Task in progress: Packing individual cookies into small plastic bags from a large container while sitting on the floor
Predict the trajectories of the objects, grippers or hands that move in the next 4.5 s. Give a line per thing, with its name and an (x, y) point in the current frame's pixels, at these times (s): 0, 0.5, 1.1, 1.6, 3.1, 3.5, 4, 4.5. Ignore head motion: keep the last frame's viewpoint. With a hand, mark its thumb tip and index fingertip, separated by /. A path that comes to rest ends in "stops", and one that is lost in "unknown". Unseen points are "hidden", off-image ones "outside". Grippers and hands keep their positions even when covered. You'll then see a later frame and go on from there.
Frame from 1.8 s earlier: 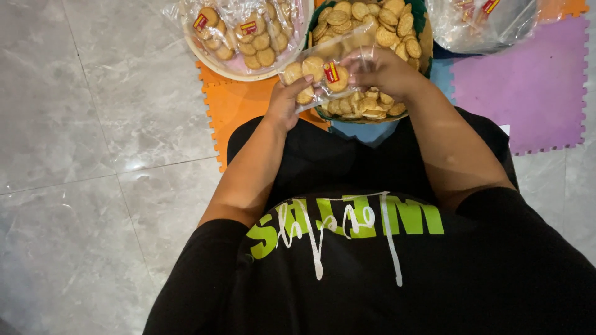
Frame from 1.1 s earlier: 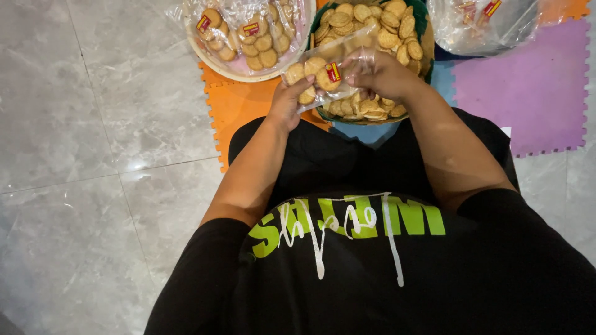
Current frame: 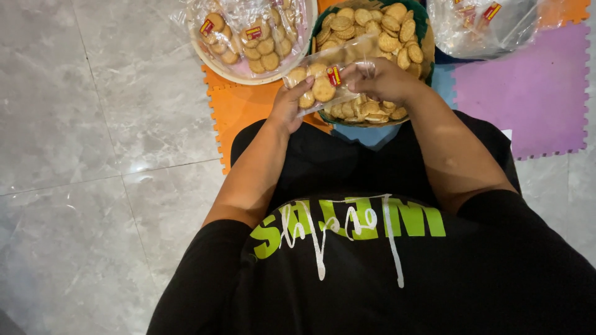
clear plastic cookie bag with red label: (331, 74) (332, 76) (331, 79) (328, 62) (333, 64) (332, 62) (336, 67) (333, 67)
round golden cookie: hidden hidden hidden hidden hidden (389, 30) (383, 38) (371, 43)
right hand: (352, 88)/(343, 78) (355, 96)/(340, 74) (356, 100)/(339, 75) (404, 44)/(400, 41) (382, 55)/(376, 47) (397, 27)/(405, 12) (387, 34)/(388, 20) (379, 45)/(384, 28)

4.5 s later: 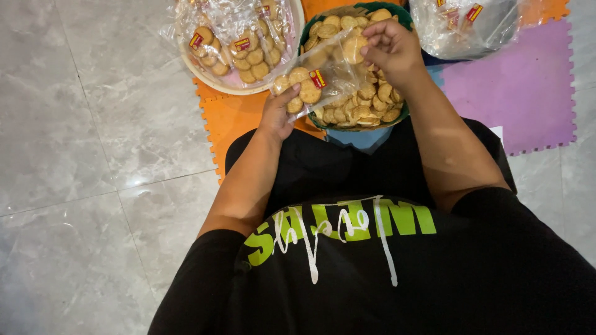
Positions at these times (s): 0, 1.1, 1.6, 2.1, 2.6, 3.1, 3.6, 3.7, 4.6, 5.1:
round golden cookie: (355, 49) (347, 81) (348, 77) (338, 80) (328, 78) (323, 73) (318, 76) (318, 76) (310, 71) (308, 71)
right hand: (363, 51)/(366, 34) (362, 78)/(349, 67) (360, 78)/(357, 67) (357, 89)/(339, 74) (347, 92)/(329, 69) (340, 85)/(329, 58) (340, 83)/(333, 69) (340, 84)/(331, 71) (367, 49)/(368, 44) (364, 91)/(371, 90)

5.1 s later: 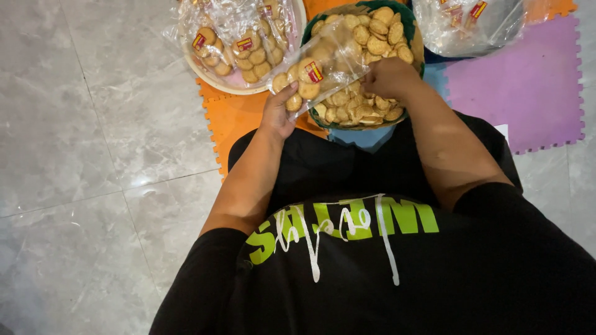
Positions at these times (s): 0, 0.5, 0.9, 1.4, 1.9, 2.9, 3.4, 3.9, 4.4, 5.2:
round golden cookie: hidden hidden hidden hidden (373, 32) (365, 44) (353, 61) (352, 74) (345, 78) (339, 84)
right hand: (366, 91)/(374, 89) (332, 110)/(340, 95) (331, 107)/(337, 100) (342, 93)/(347, 91) (380, 34)/(385, 14) (368, 44)/(379, 27) (366, 55)/(363, 45) (363, 66)/(355, 59) (356, 75)/(344, 60) (348, 78)/(350, 70)

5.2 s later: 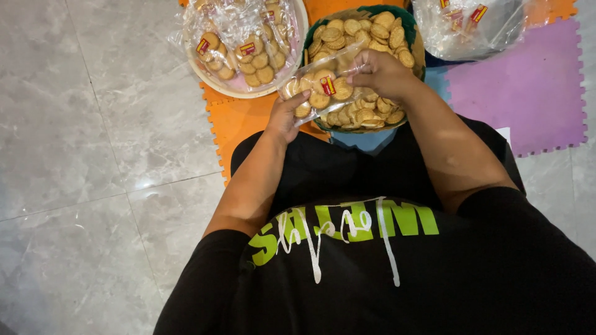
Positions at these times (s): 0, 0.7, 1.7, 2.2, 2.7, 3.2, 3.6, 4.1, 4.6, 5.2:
clear plastic cookie bag with red label: (327, 82) (325, 80) (324, 79) (325, 82) (326, 83) (335, 70) (346, 71) (349, 77) (341, 97) (337, 107)
round golden cookie: (341, 88) (336, 81) (333, 82) (331, 86) (331, 88) (340, 73) (351, 73) (350, 81) (343, 100) (340, 106)
left hand: (306, 94)/(306, 88) (304, 95)/(307, 91) (304, 95)/(307, 90) (303, 94)/(307, 91) (305, 95)/(308, 91) (295, 86)/(308, 85) (325, 106)/(329, 105) (316, 101)/(323, 90) (316, 87)/(323, 85) (318, 90)/(322, 84)
right hand: (349, 82)/(352, 75) (347, 74)/(349, 71) (347, 79)/(342, 69) (345, 86)/(336, 74) (345, 95)/(330, 73) (356, 62)/(365, 32) (368, 52)/(390, 14) (363, 60)/(377, 14) (338, 80)/(345, 40) (330, 86)/(332, 77)

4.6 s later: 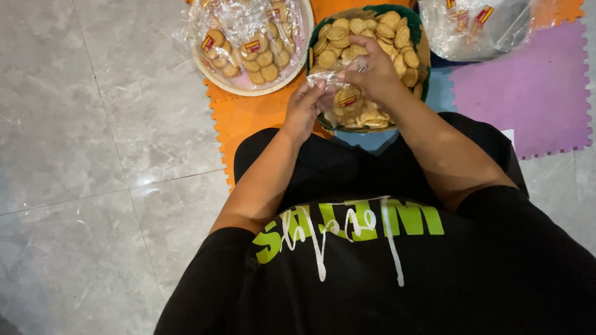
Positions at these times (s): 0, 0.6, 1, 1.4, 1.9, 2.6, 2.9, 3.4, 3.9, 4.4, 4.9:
clear plastic cookie bag with red label: (344, 95) (340, 105) (339, 104) (337, 106) (338, 108) (337, 108) (338, 110) (339, 105) (342, 106) (343, 103) (344, 108)
round golden cookie: (346, 98) (343, 104) (340, 103) (339, 104) (339, 108) (338, 108) (340, 110) (341, 104) (343, 107) (345, 102) (346, 109)
right hand: (341, 77)/(349, 37) (333, 84)/(335, 74) (336, 80)/(332, 77) (339, 74)/(337, 74) (334, 83)/(334, 80) (334, 81)/(334, 76) (329, 83)/(333, 81) (341, 69)/(344, 74) (336, 82)/(335, 76) (348, 62)/(346, 69) (336, 86)/(336, 76)

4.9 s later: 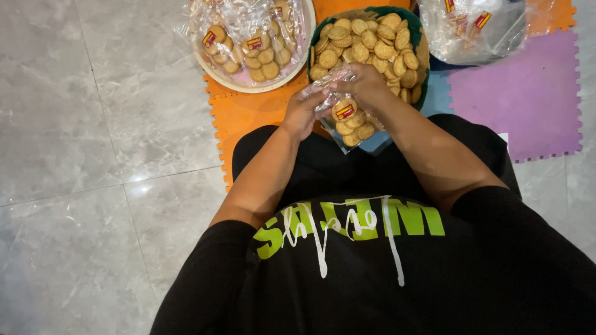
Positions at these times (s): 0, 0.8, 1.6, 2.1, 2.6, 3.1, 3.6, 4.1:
clear plastic cookie bag with red label: (343, 109) (345, 106) (343, 102) (343, 104) (349, 27) outside outside (287, 2)
left hand: (325, 93)/(325, 91) (322, 91)/(326, 87) (312, 90)/(314, 86) (313, 94)/(315, 92) (296, 112)/(316, 106) (297, 108)/(328, 105) stops
right hand: (336, 87)/(336, 76) (338, 85)/(337, 80) (344, 73)/(348, 76) (349, 76)/(350, 80) outside outside outside unknown

